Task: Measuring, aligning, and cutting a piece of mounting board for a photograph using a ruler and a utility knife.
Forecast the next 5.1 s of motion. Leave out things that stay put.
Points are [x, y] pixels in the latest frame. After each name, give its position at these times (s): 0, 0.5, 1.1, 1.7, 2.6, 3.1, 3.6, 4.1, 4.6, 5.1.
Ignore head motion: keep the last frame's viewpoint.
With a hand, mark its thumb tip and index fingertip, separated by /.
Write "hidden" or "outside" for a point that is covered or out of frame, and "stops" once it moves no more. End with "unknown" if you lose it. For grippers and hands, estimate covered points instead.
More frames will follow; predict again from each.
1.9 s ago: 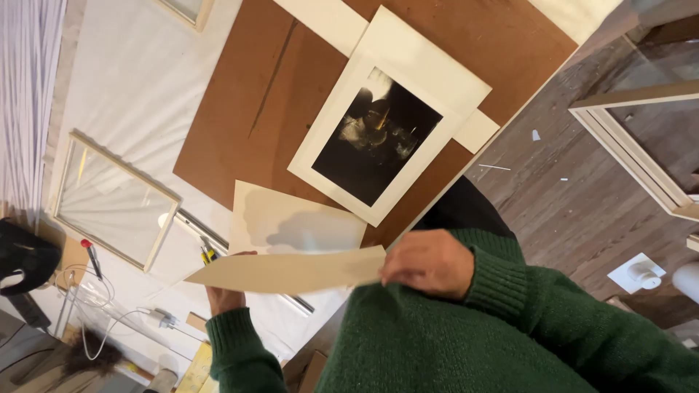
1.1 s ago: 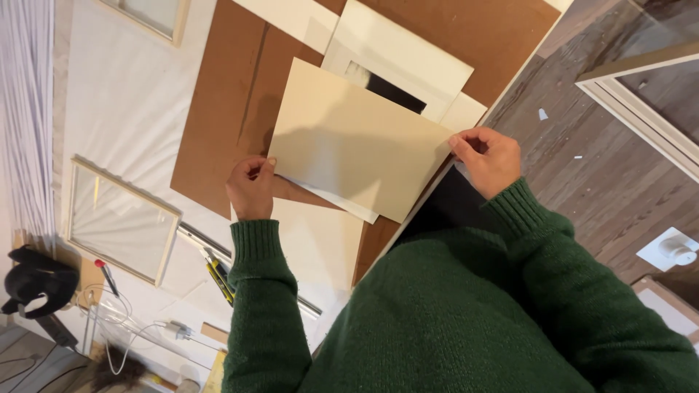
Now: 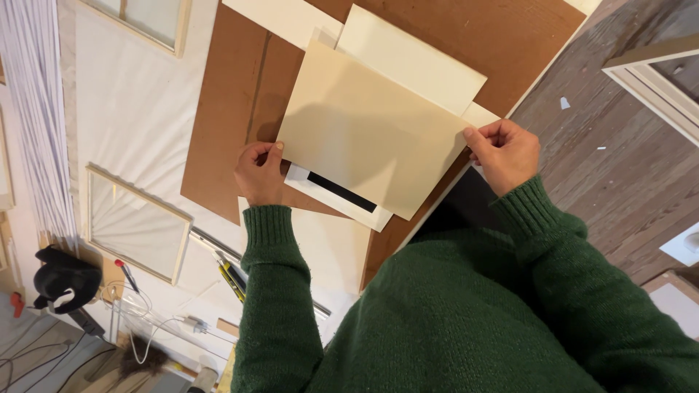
cream mounting board: [369, 131] [370, 130] [373, 134] [374, 133] [374, 137] [374, 139] [374, 135] [374, 134] [358, 113] [358, 113]
left hand: [278, 144]/[275, 152] [277, 144]/[274, 151] [312, 69]/[296, 67] [301, 63]/[295, 61] [302, 67]/[297, 64] [304, 68]/[299, 65] [405, 138]/[388, 109] [414, 147]/[392, 110] [417, 151]/[396, 113] [421, 146]/[398, 109]
right hand: [469, 130]/[476, 139] [468, 129]/[475, 138] [468, 130]/[474, 139] [468, 130]/[475, 140] [469, 132]/[476, 141] [470, 135]/[476, 143] [469, 134]/[476, 143] [469, 136]/[476, 145] [486, 100]/[500, 90] [455, 130]/[482, 121]

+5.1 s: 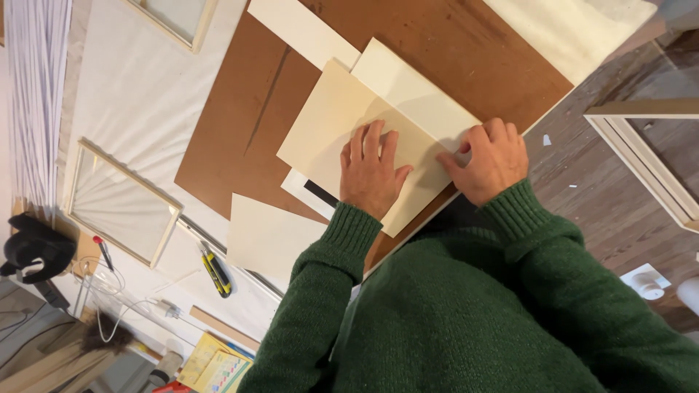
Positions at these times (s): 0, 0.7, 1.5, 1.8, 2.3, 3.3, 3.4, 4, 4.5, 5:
metal ruler: [235, 262] [235, 262] [235, 262] [235, 262] [235, 262] [235, 262] [235, 262] [235, 262] [187, 265] [306, 204]
left hand: [410, 168]/[392, 131] [408, 159]/[384, 127] [399, 163]/[382, 138] [397, 168]/[380, 136] [387, 164]/[379, 137] [379, 169]/[370, 144] [366, 180]/[354, 156] [266, 278]/[244, 278] [259, 283]/[251, 280] [318, 250]/[322, 248]
right hand: [442, 157]/[467, 151] [428, 170]/[422, 153] [419, 158]/[415, 133] [418, 157]/[418, 129] [422, 165]/[420, 128] [434, 171]/[422, 131] [431, 173]/[422, 131] [429, 162]/[438, 128] [378, 211]/[380, 186] [294, 247]/[291, 220]

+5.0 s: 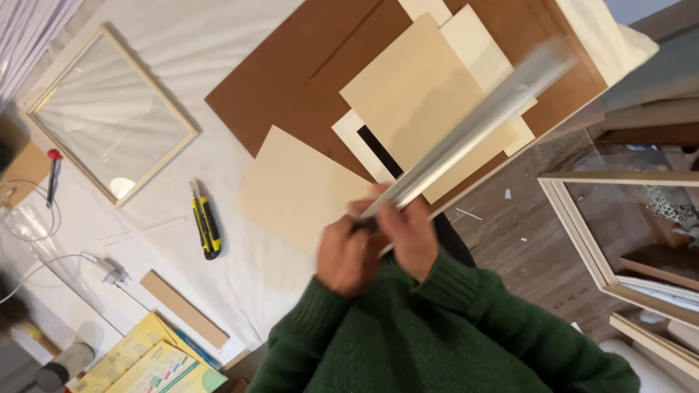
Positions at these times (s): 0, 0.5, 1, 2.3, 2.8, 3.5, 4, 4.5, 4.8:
metal ruler: [464, 136] [405, 163] [511, 86] [463, 84] [464, 82] [463, 80] stops
left hand: [366, 238]/[371, 236] [383, 139]/[385, 136] [455, 126]/[457, 99] [453, 122]/[465, 56] [453, 122]/[465, 53] [456, 121]/[465, 49] stops
right hand: [370, 217]/[359, 194] [466, 203]/[465, 205] [567, 158]/[563, 174] [540, 156]/[539, 149] [540, 156]/[539, 148] [541, 149]/[539, 142] stops

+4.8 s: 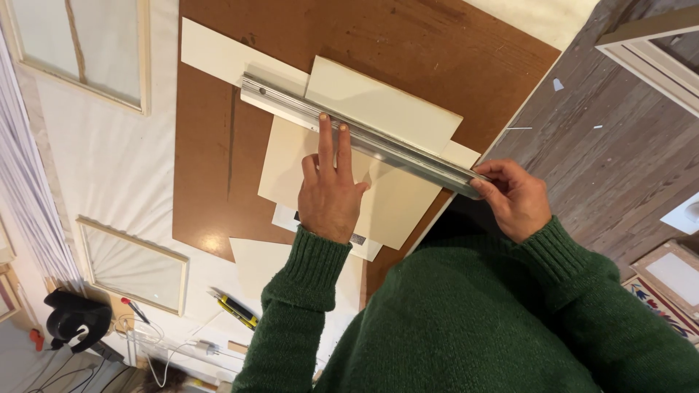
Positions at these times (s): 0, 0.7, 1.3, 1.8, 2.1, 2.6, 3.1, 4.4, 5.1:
metal ruler: [364, 138] [362, 139] [353, 135] stops

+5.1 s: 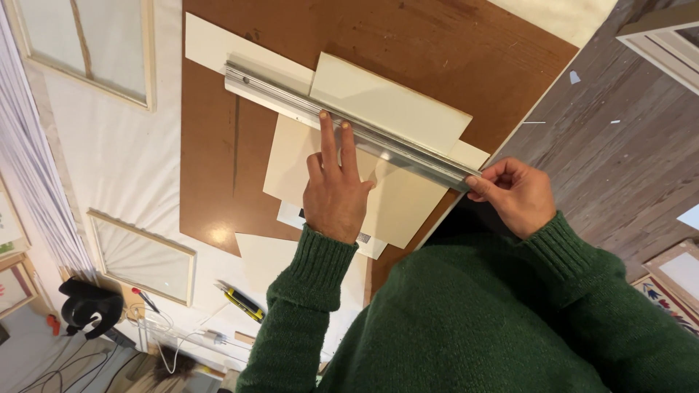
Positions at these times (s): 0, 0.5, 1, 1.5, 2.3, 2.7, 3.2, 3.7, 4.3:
metal ruler: [356, 130] [356, 129] [355, 131] [354, 131] [355, 131] [354, 133] [354, 131] [348, 113] [341, 86]
left hand: [371, 186]/[342, 125] [372, 185]/[342, 124] [371, 187]/[342, 125] [372, 186]/[341, 126] [371, 186]/[342, 125] [371, 188]/[340, 127] [371, 189]/[342, 128] [371, 181]/[350, 150] [355, 173]/[346, 151]
right hand: [475, 180]/[480, 180] [476, 178]/[480, 180] [474, 178]/[478, 180] [473, 179]/[478, 180] [473, 178]/[478, 179] [472, 180]/[477, 181] [473, 186]/[479, 185] [447, 178]/[458, 154] [432, 171]/[440, 139]

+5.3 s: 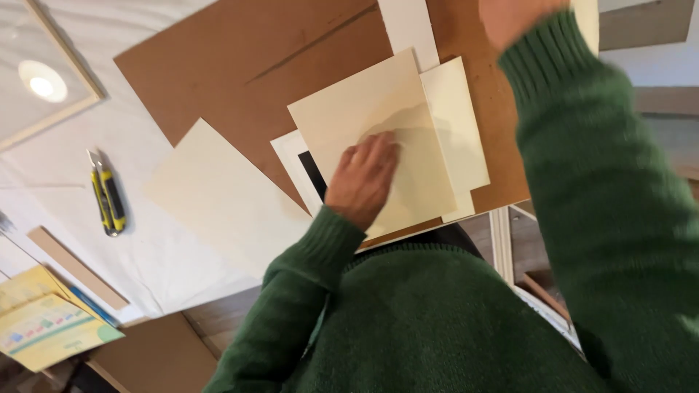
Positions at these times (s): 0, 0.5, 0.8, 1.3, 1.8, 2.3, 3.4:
cream mounting board: [374, 142] [390, 147] [392, 149] [391, 151] stops
dark photograph with white border: [455, 126] [472, 133] [473, 134] [470, 139] [470, 137] [470, 134] [453, 132]
left hand: [385, 170]/[388, 148] [315, 182]/[293, 145] [316, 180]/[298, 145] [317, 181]/[301, 146] [318, 181]/[300, 147] [318, 180]/[299, 147] [371, 141]/[375, 110]
right hand: [470, 16]/[476, 5] [480, 103]/[485, 68] [479, 104]/[488, 75] [477, 109]/[486, 78] [477, 107]/[486, 78] [479, 108]/[491, 85] [456, 211]/[454, 210]

